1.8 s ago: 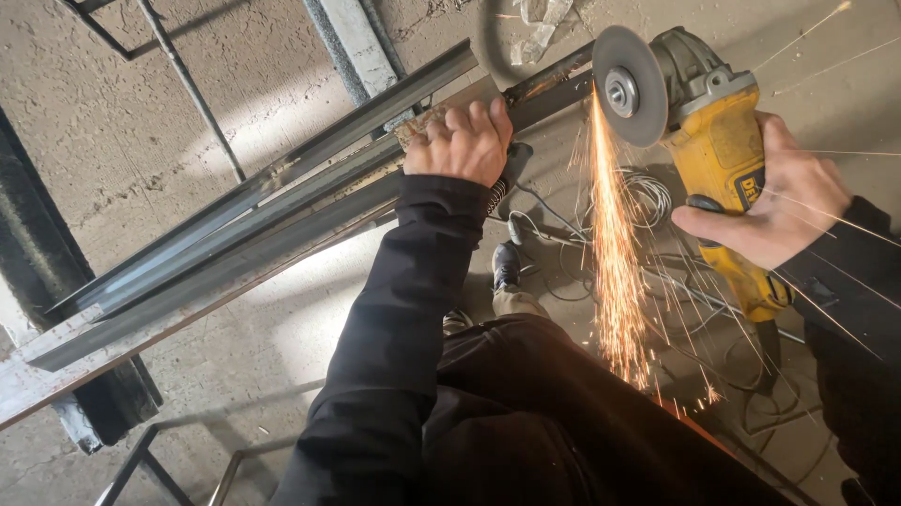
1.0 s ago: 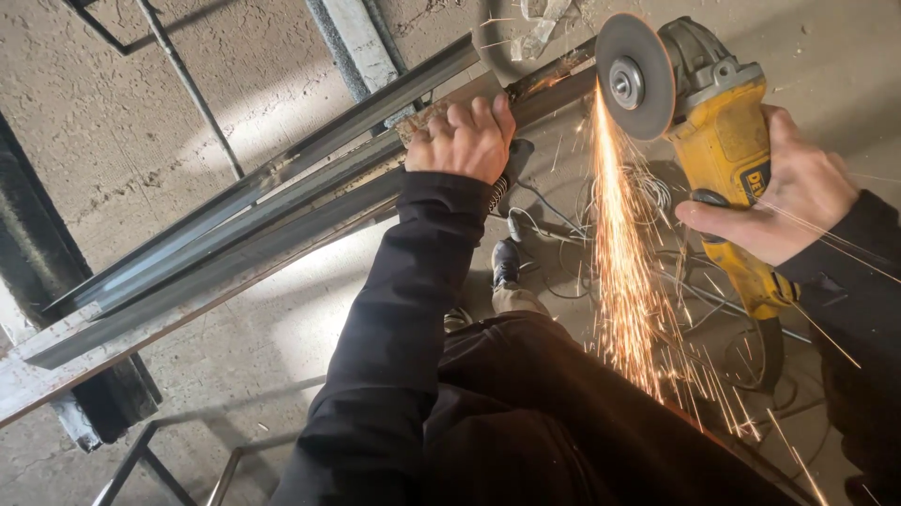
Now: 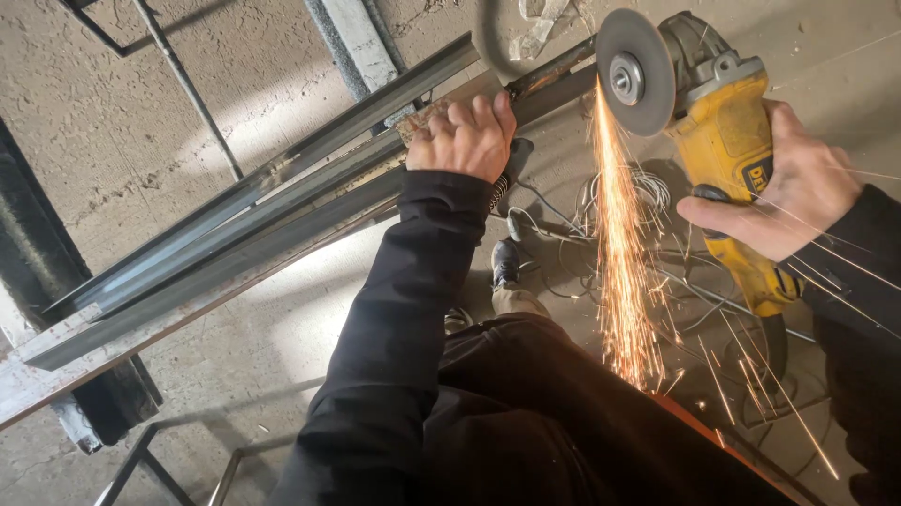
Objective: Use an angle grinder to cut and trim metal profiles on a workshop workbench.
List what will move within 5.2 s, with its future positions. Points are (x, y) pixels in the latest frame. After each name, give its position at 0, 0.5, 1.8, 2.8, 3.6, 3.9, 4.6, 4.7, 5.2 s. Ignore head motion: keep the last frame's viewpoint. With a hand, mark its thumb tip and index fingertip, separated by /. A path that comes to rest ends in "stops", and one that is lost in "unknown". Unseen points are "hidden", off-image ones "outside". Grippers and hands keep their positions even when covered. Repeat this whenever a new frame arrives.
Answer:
left hand: (500, 93)/(472, 126) (501, 93)/(474, 124) (505, 83)/(476, 107) stops
right hand: (692, 216)/(717, 156) (694, 213)/(719, 143) (699, 226)/(725, 159) (704, 209)/(724, 141) (704, 211)/(733, 123) (702, 207)/(732, 127) (694, 207)/(727, 114) (697, 207)/(732, 116) (696, 207)/(734, 106)

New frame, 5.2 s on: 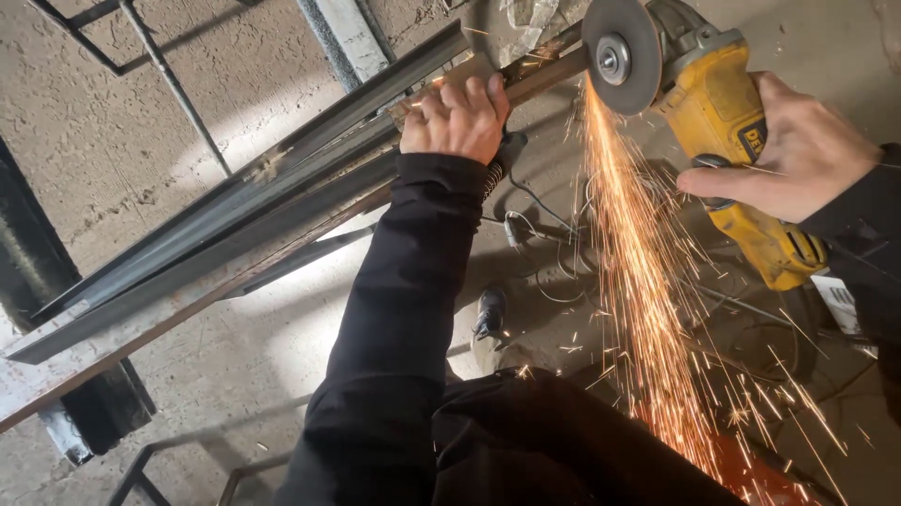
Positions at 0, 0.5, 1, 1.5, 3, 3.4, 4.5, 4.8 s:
yellow angle grinder: (712, 119) (711, 122) (708, 133) (709, 142) (788, 159) (818, 20) (795, 27) (793, 28)
long steel angle profile: (301, 209) (301, 209) (302, 211) (306, 209) (331, 197) (349, 186) (343, 190) (342, 193)
left hand: (491, 73)/(463, 99) (490, 72)/(462, 96) (492, 70)/(464, 105) (492, 69)/(465, 105) (503, 64)/(478, 73) (503, 57)/(475, 87) (492, 54)/(470, 105) (493, 56)/(472, 105)
right hand: (685, 186)/(714, 85) (689, 195)/(709, 121) (687, 200)/(700, 141) (691, 208)/(702, 165) (776, 214)/(866, 112) (825, 74)/outside (801, 49)/outside (797, 53)/outside

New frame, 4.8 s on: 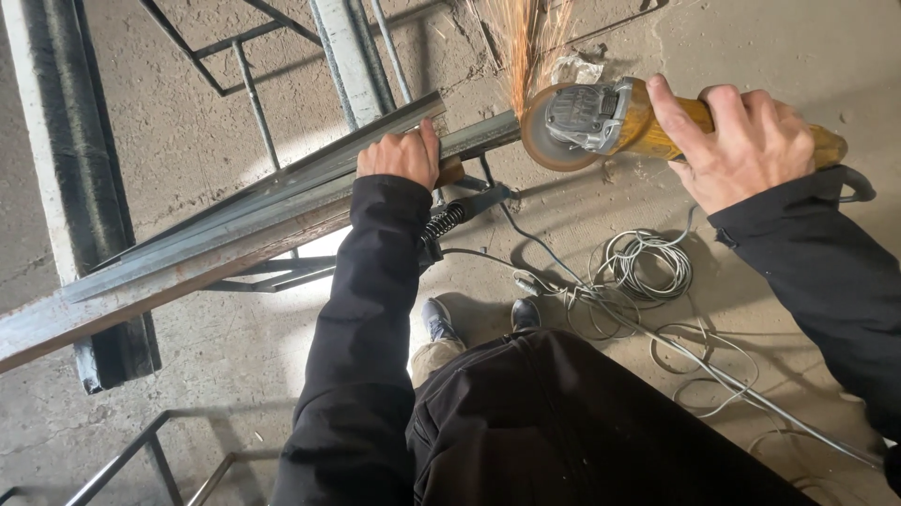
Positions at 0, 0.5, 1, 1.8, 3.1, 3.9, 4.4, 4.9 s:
yellow angle grinder: (662, 126) (657, 124) (656, 122) (735, 152) (636, 150) (625, 153) (632, 157) (711, 225)
long steel angle profile: (293, 209) (291, 210) (292, 210) (300, 231) (294, 244) (293, 248) (298, 243) (310, 246)
left hand: (427, 121)/(416, 155) (427, 123)/(416, 153) (428, 123)/(415, 160) (460, 177)/(419, 171) (431, 180)/(429, 173) (436, 176)/(433, 176) stops
right hand: (682, 146)/(659, 84) (694, 129)/(655, 87) (690, 130)/(655, 82) (717, 215)/(765, 113) (674, 214)/(638, 105) (668, 216)/(620, 107) (671, 217)/(629, 107) (749, 288)/(735, 181)

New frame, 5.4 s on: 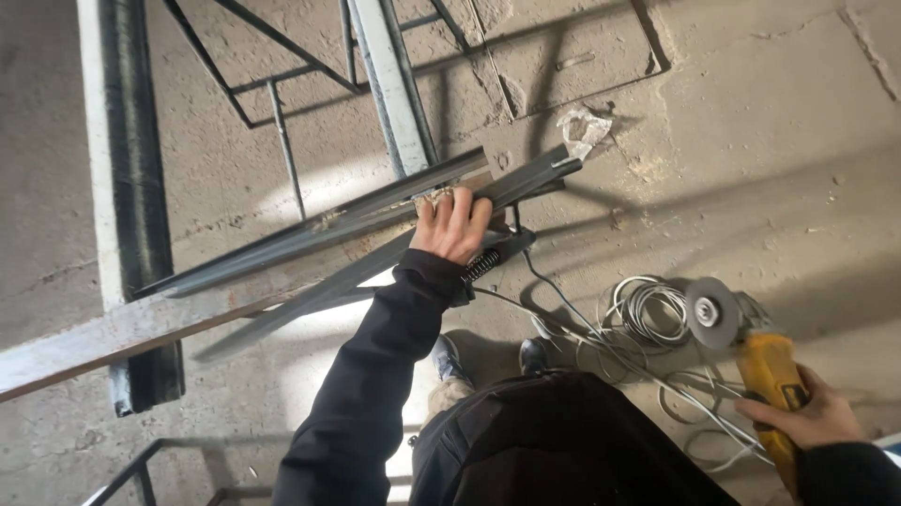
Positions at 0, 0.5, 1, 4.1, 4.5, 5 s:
yellow angle grinder: (767, 372) (776, 336) (778, 329) hidden hidden hidden
long steel angle profile: (387, 256) (183, 309) (301, 288) (347, 227) stops
shorter steel profile: (293, 249) (293, 249) (293, 249) (326, 216) (310, 213) (221, 180)
left hand: (472, 213)/(473, 209) outside (87, 350)/(127, 335) (370, 252)/(370, 246) (358, 239)/(359, 238) (239, 227)/(238, 225)
right hand: (748, 402)/(778, 372) (758, 369)/(742, 354) (752, 358)/(764, 346) unknown

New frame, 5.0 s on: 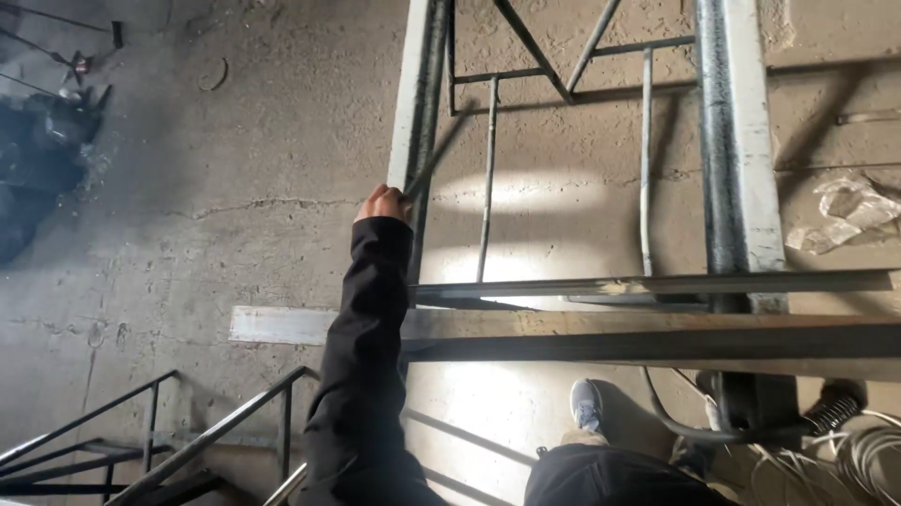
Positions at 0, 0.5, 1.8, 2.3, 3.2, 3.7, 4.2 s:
long steel angle profile: (662, 346) (662, 346) (844, 416) (791, 370) (826, 381) (818, 374) (818, 379)
shorter steel profile: (427, 166) (406, 156) (541, 268) (541, 268) hidden hidden hidden
left hand: (407, 203)/(407, 200) (410, 198)/(406, 189) (788, 337)/(781, 321) (774, 298)/(796, 286) (807, 300)/(816, 286) (837, 313)/(821, 279) (843, 313)/(823, 283)

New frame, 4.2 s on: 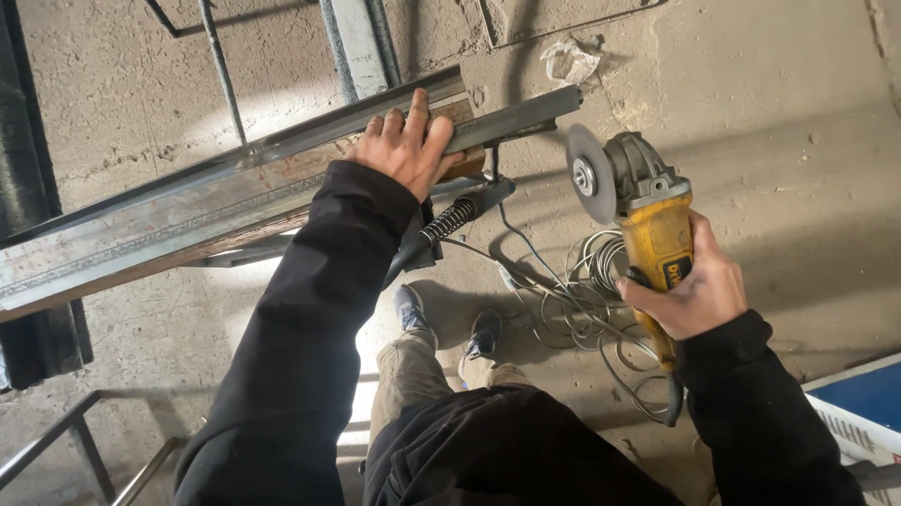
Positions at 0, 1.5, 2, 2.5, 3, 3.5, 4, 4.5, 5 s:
yellow angle grinder: (655, 239) (647, 225) (647, 225) (648, 222) (652, 217) (654, 217) (656, 212) (663, 203) (663, 198)
long steel angle profile: (298, 200) (301, 205) (303, 201) (305, 198) (305, 198) (317, 198) (323, 199) stops
right hand: (624, 282)/(676, 212) (617, 269)/(667, 199) (614, 268)/(665, 199) (614, 268)/(667, 194) (618, 264)/(668, 191) (619, 265)/(671, 186) (622, 262)/(675, 183) (632, 257)/(679, 177) (631, 251)/(672, 176)

